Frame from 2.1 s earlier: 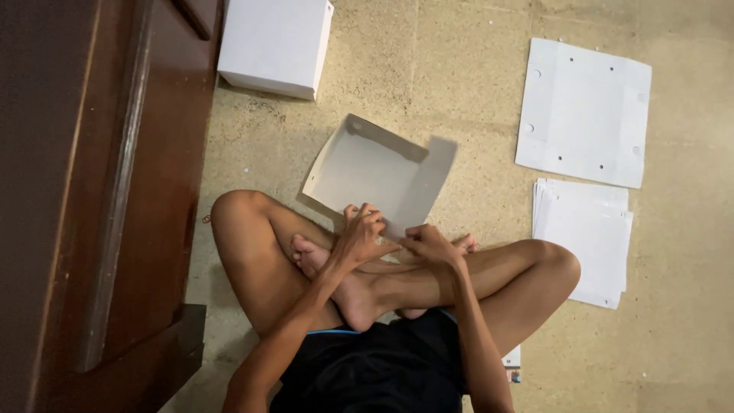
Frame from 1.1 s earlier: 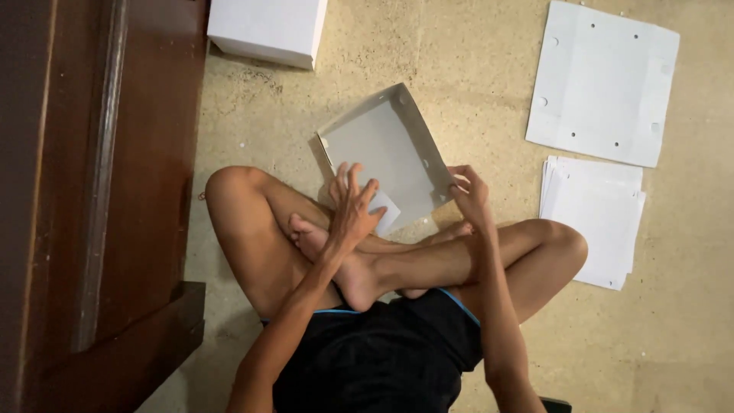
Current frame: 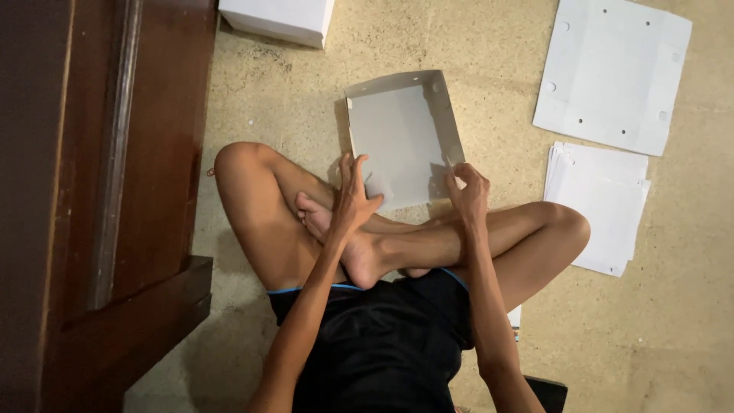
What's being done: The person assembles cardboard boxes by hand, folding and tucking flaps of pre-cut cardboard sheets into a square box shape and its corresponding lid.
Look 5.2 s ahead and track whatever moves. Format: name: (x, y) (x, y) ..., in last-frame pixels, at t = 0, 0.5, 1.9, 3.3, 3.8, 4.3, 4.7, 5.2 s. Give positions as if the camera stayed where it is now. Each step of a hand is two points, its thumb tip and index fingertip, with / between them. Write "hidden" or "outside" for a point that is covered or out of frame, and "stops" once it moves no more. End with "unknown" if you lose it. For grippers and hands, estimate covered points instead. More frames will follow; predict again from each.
open cardboard box with gray interior: (401, 141) (401, 138) (420, 138) (432, 138) (427, 139) (429, 135) stops
left hand: (382, 196)/(368, 155) (362, 170)/(343, 144) (372, 146)/(364, 151) (382, 161)/(373, 152) stops
right hand: (447, 172)/(452, 172) (441, 169)/(451, 163) (370, 175)/(375, 160) (380, 166)/(385, 160) (387, 163)/(383, 158) stops

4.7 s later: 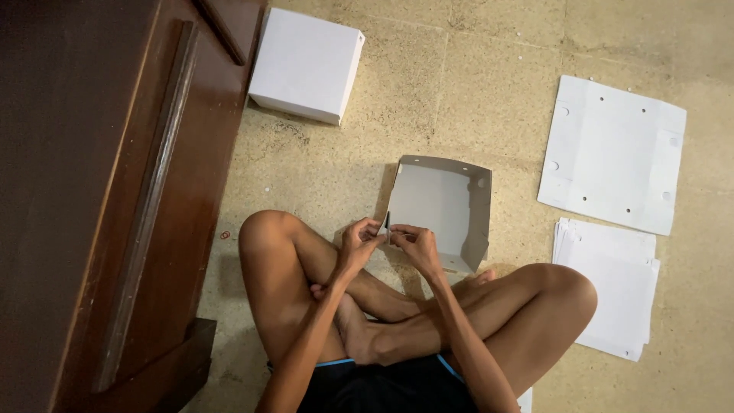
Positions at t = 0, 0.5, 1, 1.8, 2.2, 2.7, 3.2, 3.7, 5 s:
left hand: (385, 235)/(380, 226) (388, 234)/(382, 226) (387, 236)/(383, 223) (383, 234)/(379, 232) (387, 233)/(382, 228) (387, 236)/(377, 226) (381, 234)/(375, 225) (391, 232)/(381, 227) (444, 267)/(441, 248)
right hand: (393, 236)/(391, 230) (394, 234)/(390, 226) (394, 235)/(391, 229) (392, 238)/(389, 228) (396, 235)/(393, 228) (393, 232)/(385, 225) (387, 237)/(389, 224) (391, 231)/(389, 228) (472, 253)/(481, 237)

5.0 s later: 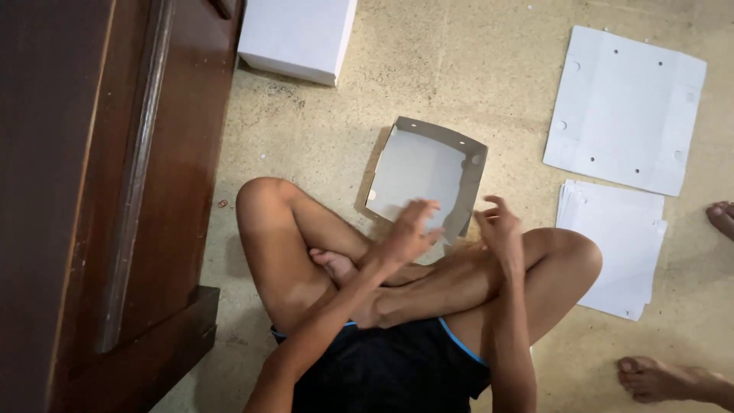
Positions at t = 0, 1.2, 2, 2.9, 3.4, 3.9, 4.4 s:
open cardboard box with gray interior: (425, 177) (420, 169) (422, 166) (415, 170) (425, 172) (413, 162) (407, 142)
left hand: (444, 229)/(441, 210) (452, 210)/(452, 203) (460, 204)/(459, 199) (456, 235)/(452, 208) (403, 186)/(392, 161) (363, 177)/(352, 168) (365, 167)/(348, 143)
right hand: (473, 215)/(483, 199) (459, 217)/(476, 202) (462, 208)/(467, 206) (456, 208)/(460, 206) (464, 207)/(470, 197) (463, 179)/(477, 169) (441, 170)/(458, 149)

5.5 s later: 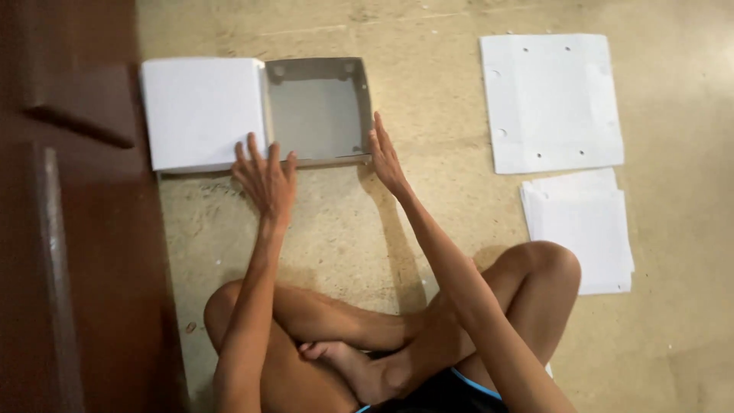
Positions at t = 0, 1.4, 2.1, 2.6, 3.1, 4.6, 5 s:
square cardboard lid sheet, white and gray: (581, 237) (589, 244) (599, 256) (731, 221) (416, 220) (387, 215) (382, 209)
left hand: (294, 156)/(276, 146) (524, 237)/(541, 218) (516, 235)/(540, 206) (528, 223)/(535, 191) (368, 240)/(352, 217) (357, 282)/(336, 241) (350, 278)/(330, 238)
right hand: (370, 133)/(375, 111) (598, 287)/(642, 286) (647, 289)/(650, 282) outside (392, 282)/(392, 259) (459, 187)/(466, 177) (425, 209)/(421, 199)

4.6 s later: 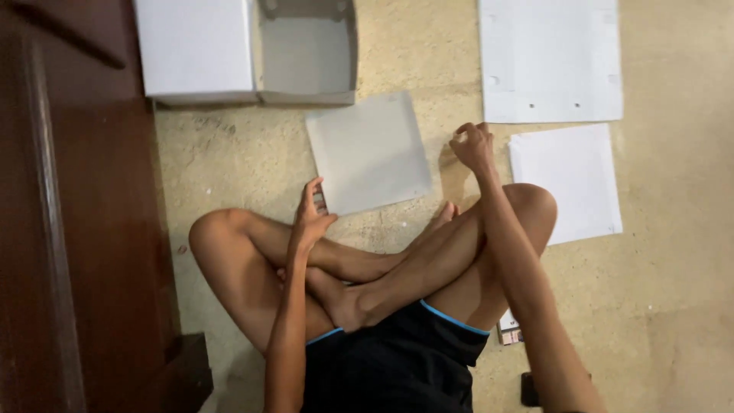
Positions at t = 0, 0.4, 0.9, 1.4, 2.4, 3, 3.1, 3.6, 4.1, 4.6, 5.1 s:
square cardboard lid sheet, white and gray: (369, 154) (366, 149) (371, 150) (352, 169) (338, 171) (336, 168) (338, 168) (332, 166) stops
left hand: (337, 219)/(319, 178) (331, 215)/(315, 176) (341, 210)/(327, 186) (363, 237)/(351, 237) (389, 204)/(385, 204) (385, 199)/(383, 200) (386, 199)/(384, 199) (381, 190)/(384, 190) (378, 190)/(380, 191) (378, 191)/(374, 193) (374, 192)/(375, 196)
right hand: (452, 142)/(459, 133) (412, 157)/(409, 147) (354, 214)/(351, 203) (372, 232)/(365, 220) (403, 196)/(403, 180) (393, 204)/(394, 201) (389, 203)/(390, 205) (390, 201)/(388, 207) (386, 201)/(384, 204) (382, 201)/(383, 206) (379, 203)/(382, 206)

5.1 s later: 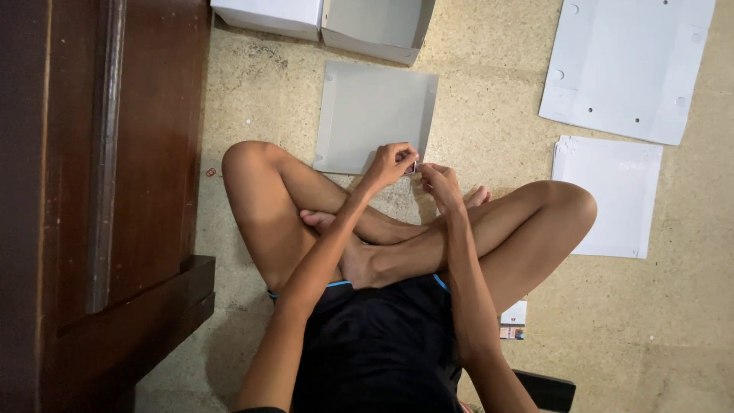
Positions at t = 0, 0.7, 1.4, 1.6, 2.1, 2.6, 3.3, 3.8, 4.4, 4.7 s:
square cardboard lid sheet, white and gray: (376, 119) (373, 122) (376, 121) (380, 122) (385, 129) (384, 128) (386, 130) (384, 132) (390, 133) (391, 135)
left hand: (416, 155)/(416, 160) (408, 165)/(413, 159) (415, 165)/(418, 162) (418, 165)/(421, 163) (418, 177)/(421, 174) (419, 179)/(417, 174) (421, 179)/(423, 171) (444, 99)/(457, 85) (447, 94)/(449, 90) (448, 112)/(449, 103)
right hand: (416, 169)/(419, 173) (411, 173)/(415, 177) (422, 169)/(422, 174) (424, 169)/(423, 174) (423, 175)/(424, 181) (424, 178)/(425, 181) (424, 176)/(433, 181) (447, 112)/(449, 107) stops

